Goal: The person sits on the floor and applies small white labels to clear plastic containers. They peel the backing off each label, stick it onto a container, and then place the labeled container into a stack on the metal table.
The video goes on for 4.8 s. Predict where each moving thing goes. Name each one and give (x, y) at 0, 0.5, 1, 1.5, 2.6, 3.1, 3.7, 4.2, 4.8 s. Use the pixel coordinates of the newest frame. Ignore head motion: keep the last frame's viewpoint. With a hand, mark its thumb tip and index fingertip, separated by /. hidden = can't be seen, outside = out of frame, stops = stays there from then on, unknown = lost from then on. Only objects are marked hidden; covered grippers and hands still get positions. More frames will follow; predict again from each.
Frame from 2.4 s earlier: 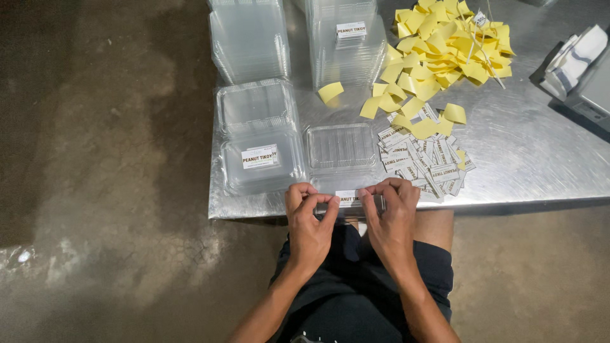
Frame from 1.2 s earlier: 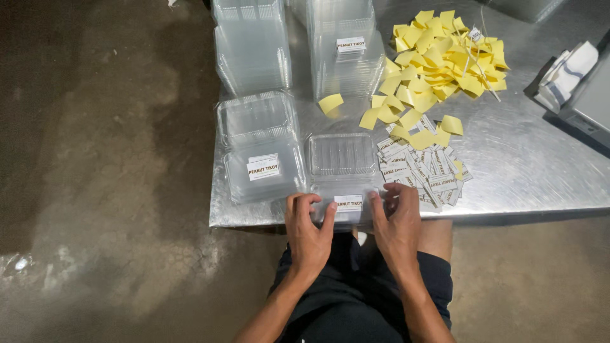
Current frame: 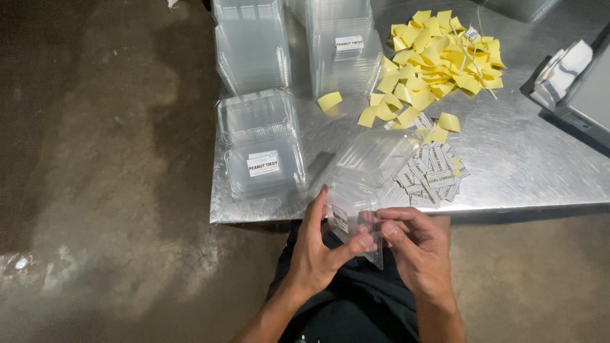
clear plastic clamshell container: (362, 193) (358, 192) (337, 181) (344, 180) (259, 141) (267, 140) stops
clear plastic clamshell container: hidden hidden hidden (361, 198) (340, 170) (344, 167) stops
white Peanut Tikoy label: (340, 218) (342, 220) (336, 209) hidden (257, 156) (266, 153) stops
white Peanut Tikoy label: hidden hidden hidden hidden hidden hidden (390, 189) (371, 181) (365, 196)
white Peanut Tikoy label: hidden hidden hidden hidden hidden hidden (401, 182) (402, 170) (387, 157)
left hand: (362, 242)/(323, 189) (357, 234)/(330, 193) (345, 222)/(330, 193) (347, 230)/(333, 193) (291, 155)/(230, 141) (337, 188)/(311, 154) (385, 195)/(380, 182) (367, 184)/(362, 175) (371, 210)/(372, 201)
right hand: (390, 226)/(383, 214) (383, 236)/(376, 215) (373, 259)/(369, 239) (400, 246)/(407, 241) (391, 204)/(397, 199) (400, 165)/(414, 162) (405, 185)/(408, 175) (412, 183)/(415, 172) (383, 206)/(390, 199)

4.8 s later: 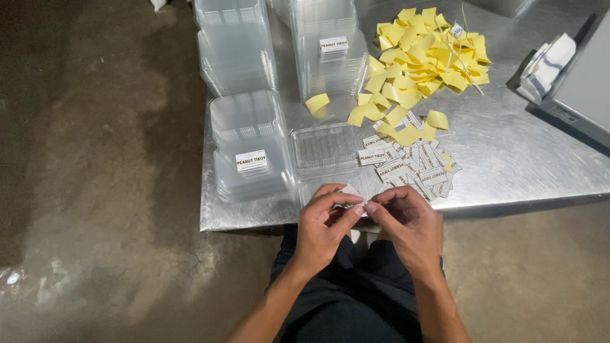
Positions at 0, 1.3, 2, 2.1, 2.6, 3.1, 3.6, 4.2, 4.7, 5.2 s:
white Peanut Tikoy label: (353, 197) (353, 209) (356, 204) (355, 215) (317, 198) (333, 205) (351, 198) (342, 205) (340, 205) (337, 202)
yellow backing paper: hidden hidden (366, 216) (377, 212) (382, 154) stops
left hand: (359, 212)/(359, 202) (363, 226)/(361, 218) (353, 222)/(350, 221) (342, 210)/(346, 214) (325, 206)/(316, 193) (332, 218)/(311, 195) (319, 215)/(311, 203) (332, 210)/(325, 212) (331, 211)/(326, 212) (329, 206)/(322, 209)
right hand: (371, 206)/(378, 199) (373, 220)/(383, 209) (380, 215)/(387, 207) (390, 201)/(396, 194) (366, 206)/(367, 192) (348, 214)/(354, 206) (363, 197)/(368, 196) (356, 204)/(361, 204) (353, 200)/(361, 200) (350, 198)/(358, 196)

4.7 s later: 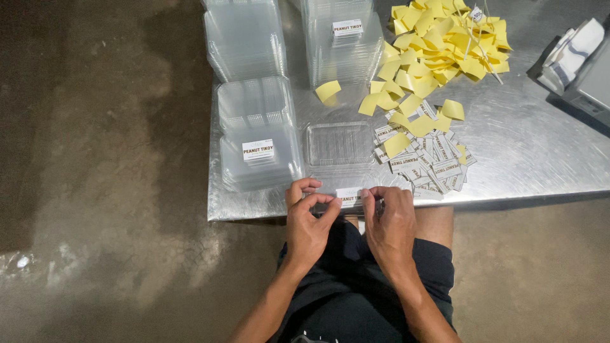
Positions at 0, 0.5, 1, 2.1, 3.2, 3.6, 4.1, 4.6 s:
clear plastic clamshell container: (339, 168) (339, 168) (339, 168) (344, 170) (247, 130) (260, 128) (267, 146) (257, 143)
stack of labeled clear containers: (258, 138) (258, 138) (258, 138) (258, 138) (258, 138) (263, 134) (269, 149) (260, 146)
white Peanut Tikoy label: (350, 197) (347, 194) (347, 194) (354, 194) (243, 139) (266, 144) (274, 169) (261, 167)
yellow backing paper: (327, 90) (327, 90) (327, 90) (327, 90) (327, 90) (327, 90) (327, 90) (340, 98)
left hand: (341, 203)/(336, 205) (339, 198)/(331, 201) (340, 199)/(331, 202) (344, 200)/(312, 184) (223, 143)/(198, 139) (241, 151)/(215, 149) (249, 173)/(236, 156) (233, 171)/(219, 148)
right hand: (364, 192)/(373, 193) (361, 190)/(369, 188) (360, 190)/(368, 189) (377, 185)/(396, 176) (295, 147)/(308, 133) (308, 147)/(314, 134) (302, 165)/(307, 147) (330, 125)/(339, 107)

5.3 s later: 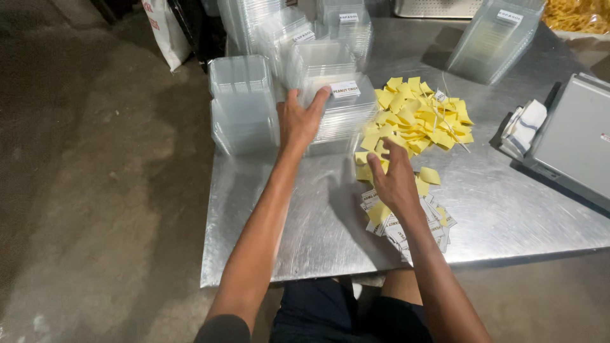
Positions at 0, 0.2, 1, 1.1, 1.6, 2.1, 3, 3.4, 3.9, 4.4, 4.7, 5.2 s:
tall stack of unlabeled clear containers: (244, 105) (244, 105) (240, 110) (248, 124) stops
short stack of unlabeled clear containers: hidden hidden (225, 88) (210, 76) (287, 210) (319, 223) (330, 227) stops
white Peanut Tikoy label: hidden hidden hidden hidden hidden hidden (381, 222) (355, 256) (347, 260) (347, 266) (346, 264) (348, 253)
left hand: (328, 90)/(299, 90) (324, 84)/(295, 84) (251, 128)/(220, 82) (235, 115)/(195, 68) (306, 267)/(286, 208) (335, 284)/(325, 229) (352, 275)/(333, 229) (349, 260)/(337, 242) (354, 273)/(357, 265) (359, 282)/(360, 273) (358, 282)/(358, 273) (354, 278)/(351, 272)
right hand: (370, 154)/(386, 138) (363, 136)/(379, 114) (340, 191)/(347, 172) (341, 196)/(347, 177) (341, 220)/(340, 204) (381, 209)/(393, 193) (386, 220)/(391, 218) (374, 264)/(373, 255) (371, 272)/(372, 263) (368, 276)/(388, 273) (372, 276)/(386, 263) (369, 271)/(383, 264)

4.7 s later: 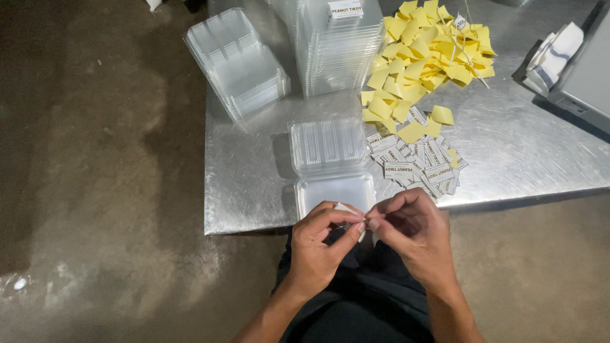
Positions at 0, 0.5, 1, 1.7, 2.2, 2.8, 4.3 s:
white Peanut Tikoy label: (349, 211) (351, 199) (330, 208) (337, 205) (340, 203) (335, 199) (327, 205)
left hand: (362, 228)/(361, 218) (357, 223)/(354, 218) (332, 210)/(327, 196) (329, 206)/(323, 198) (331, 210)/(325, 207) (330, 204)/(321, 204) (361, 242)/(345, 183)
right hand: (376, 221)/(390, 208) (373, 217)/(388, 209) (406, 155)/(409, 143) (355, 205)/(359, 196) (357, 196)/(362, 193) (348, 190)/(357, 192) (381, 192)/(373, 185)

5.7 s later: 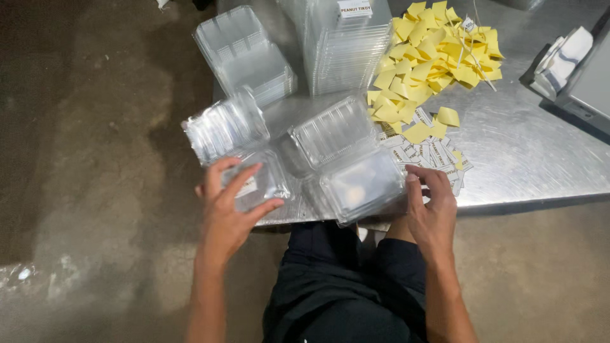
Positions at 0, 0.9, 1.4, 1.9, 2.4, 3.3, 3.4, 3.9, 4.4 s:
short stack of unlabeled clear containers: (348, 158) (356, 160) (350, 171) stops
clear plastic clamshell container: (237, 152) (255, 170) stops
white Peanut Tikoy label: hidden (410, 175) (390, 189) (380, 182) (359, 186) (365, 207) (366, 207) (362, 202) (362, 211)
left hand: (281, 208)/(259, 166) (363, 223)/(359, 178) (378, 204)/(373, 181) (370, 194)/(370, 187) (368, 207)/(369, 198) (374, 221)/(377, 213) (375, 223)/(379, 214) (376, 223)/(373, 210) (349, 210)/(349, 216)
right hand: (411, 177)/(409, 169) (411, 182)/(426, 172) (409, 187)/(408, 181) (402, 189)/(405, 173) (387, 204)/(387, 192) (385, 218)/(396, 208) (386, 217)/(400, 209) (386, 214)/(399, 202) (412, 169)/(415, 166)

